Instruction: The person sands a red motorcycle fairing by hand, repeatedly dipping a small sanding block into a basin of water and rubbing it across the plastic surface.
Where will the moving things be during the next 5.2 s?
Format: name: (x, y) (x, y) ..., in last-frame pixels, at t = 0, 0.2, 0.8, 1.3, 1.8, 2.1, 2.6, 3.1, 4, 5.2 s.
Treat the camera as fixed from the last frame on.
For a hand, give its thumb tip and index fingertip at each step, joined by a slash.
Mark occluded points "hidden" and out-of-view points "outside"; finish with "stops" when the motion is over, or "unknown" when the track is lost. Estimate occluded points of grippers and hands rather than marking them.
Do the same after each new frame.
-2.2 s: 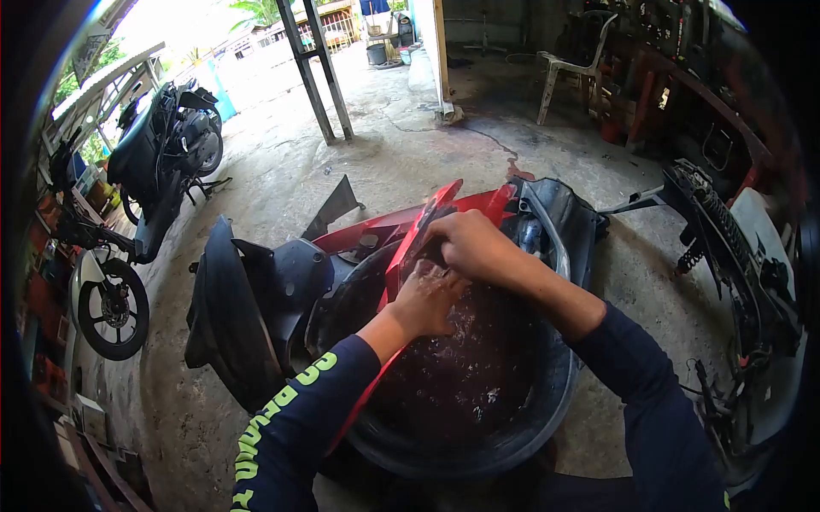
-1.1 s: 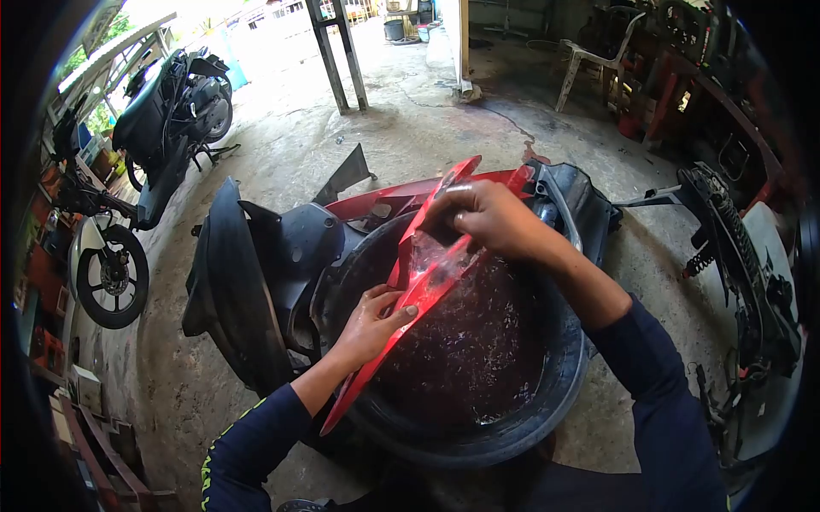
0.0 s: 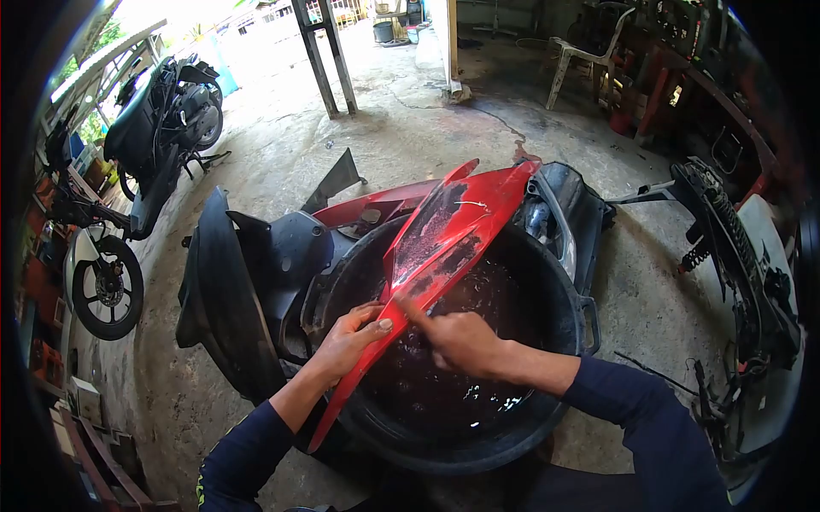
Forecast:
left hand: (389, 318)/(395, 313) (388, 316)/(395, 312) (419, 323)/(394, 304) (419, 353)/(394, 292) (428, 341)/(414, 288) (433, 340)/(415, 287) (438, 345)/(421, 286) (435, 347)/(418, 288) (438, 337)/(426, 282) (426, 345)/(419, 282)
right hand: (439, 346)/(406, 286) (439, 342)/(397, 293) (496, 328)/(501, 323) (432, 331)/(411, 300) (447, 295)/(427, 254) (451, 292)/(439, 260) (462, 269)/(451, 234) (457, 287)/(444, 249) (454, 277)/(440, 239) (443, 330)/(418, 293)

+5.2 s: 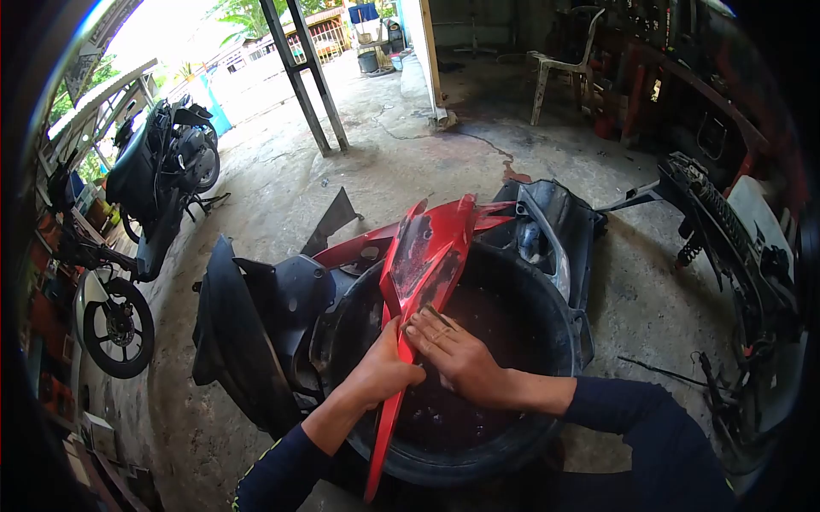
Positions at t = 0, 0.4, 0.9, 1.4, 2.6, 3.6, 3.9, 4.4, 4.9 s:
small dark sanding block: (433, 314) (442, 261) hidden hidden hidden hidden hidden hidden (501, 333)
left hand: (423, 370)/(414, 314) (423, 370)/(417, 317) (421, 374)/(414, 315) (421, 372)/(413, 315) (417, 367)/(412, 313) (425, 381)/(407, 322) (421, 386)/(403, 327) (395, 391)/(386, 331) (414, 396)/(409, 329)
right hand: (437, 356)/(411, 325) (443, 297)/(428, 258) (444, 318)/(430, 281) (437, 330)/(419, 298) (454, 311)/(435, 287) (445, 325)/(428, 299) (440, 322)/(423, 289) (489, 293)/(480, 278) (489, 321)/(484, 323)

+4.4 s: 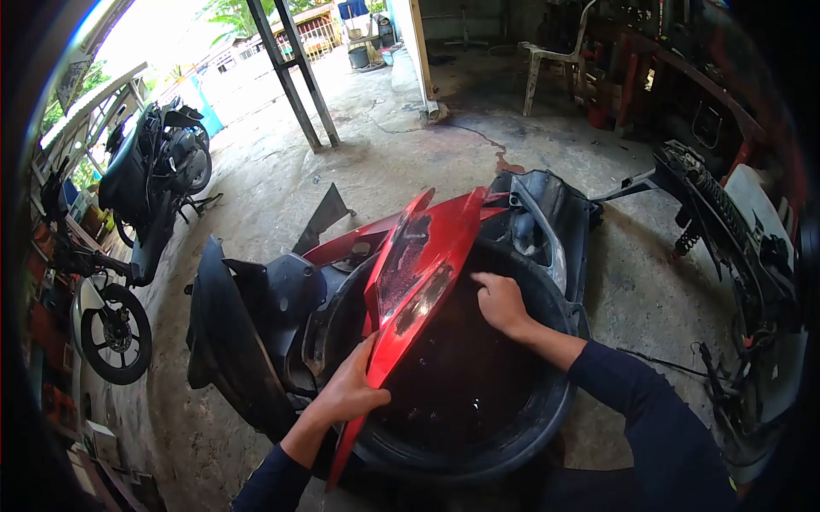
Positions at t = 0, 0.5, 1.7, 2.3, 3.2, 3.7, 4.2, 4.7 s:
small dark sanding block: hidden (497, 327) hidden (422, 294) (479, 293) hidden hidden hidden
left hand: (388, 390)/(378, 329) (408, 395)/(401, 326) (440, 346)/(436, 280) (431, 366)/(433, 306) (421, 387)/(420, 324) (420, 377)/(424, 317) (400, 368)/(375, 314) (407, 360)/(404, 309)
right hand: (483, 287)/(473, 272) (484, 316)/(479, 318) (486, 344)/(486, 344) (438, 292)/(420, 293) (490, 293)/(477, 288) (491, 345)/(486, 340) (434, 328)/(407, 304) (437, 319)/(411, 289)

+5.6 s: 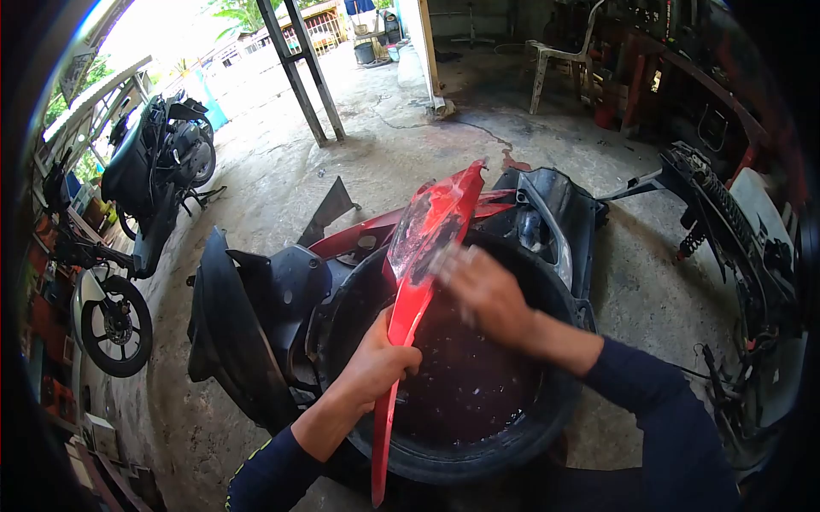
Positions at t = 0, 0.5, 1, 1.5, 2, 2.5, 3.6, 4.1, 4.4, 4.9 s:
red motorcycle fairing with worn paint: (416, 262) (409, 257) (407, 256) (404, 262) (407, 262) (408, 267) (429, 288) stops
left hand: (415, 358)/(414, 307) (409, 358)/(415, 308) (402, 360)/(414, 310) (408, 356)/(412, 305) (411, 358)/(414, 312) (405, 371)/(409, 319) (420, 396)/(403, 337) (413, 398)/(403, 334) (421, 399)/(400, 339) (421, 390)/(403, 329)
right hand: (452, 288)/(434, 259) (447, 304)/(419, 272) (442, 299)/(421, 266) (446, 289)/(427, 254) (450, 282)/(431, 251) (449, 287)/(432, 258) (477, 278)/(466, 252) (482, 287)/(465, 263) (476, 292)/(460, 267) (465, 318)/(447, 288)

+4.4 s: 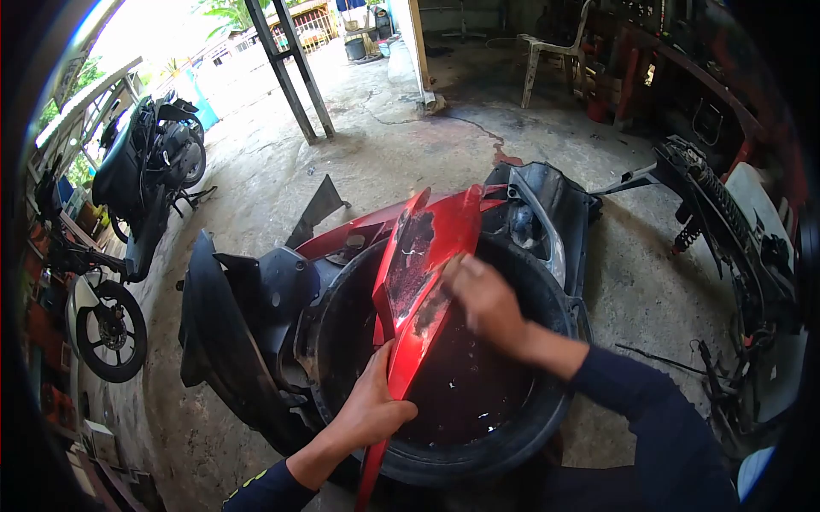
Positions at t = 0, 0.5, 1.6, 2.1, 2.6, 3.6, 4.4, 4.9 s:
red motorcycle fairing with worn paint: (418, 289) (415, 287) (422, 291) (424, 295) (421, 303) (409, 281) (404, 306) (414, 282)
small dark sanding block: hidden hidden hidden hidden hidden (435, 310) (411, 290) (401, 288)
left hand: (411, 403)/(389, 342) (411, 395)/(391, 332) (417, 406)/(392, 340) (419, 405)/(394, 341) (427, 407)/(399, 338) (419, 360)/(423, 307) (422, 404)/(409, 335) (431, 363)/(420, 294)
right hand: (466, 293)/(449, 267) (454, 320)/(435, 289) (427, 352)/(409, 331) (426, 352)/(429, 342) (465, 299)/(451, 284) (448, 295)/(425, 303) (432, 284)/(405, 282) (484, 308)/(475, 300)

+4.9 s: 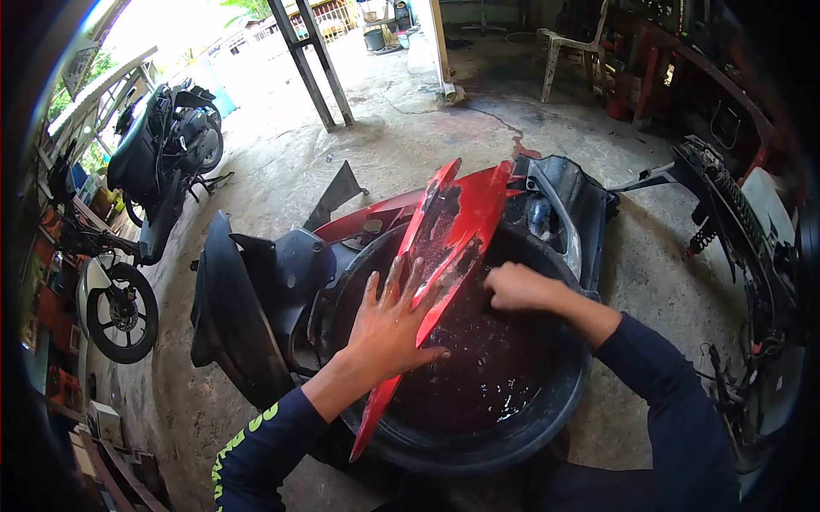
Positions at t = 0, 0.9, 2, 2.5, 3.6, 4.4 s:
red motorcycle fairing with worn paint: (432, 266) (432, 304) (452, 258) (436, 249) (434, 276) (428, 282)
small dark sanding block: (419, 269) (400, 264) (492, 329) hidden hidden hidden
left hand: (445, 349)/(437, 278) (457, 337)/(457, 274) (468, 309)/(470, 239) (482, 286)/(483, 224) (427, 375)/(417, 293) (424, 354)/(394, 301)
right hand: (500, 297)/(491, 289) (419, 254)/(400, 247) (492, 330)/(496, 324) (493, 328)/(494, 325) (504, 280)/(507, 237) (502, 269)/(501, 229)

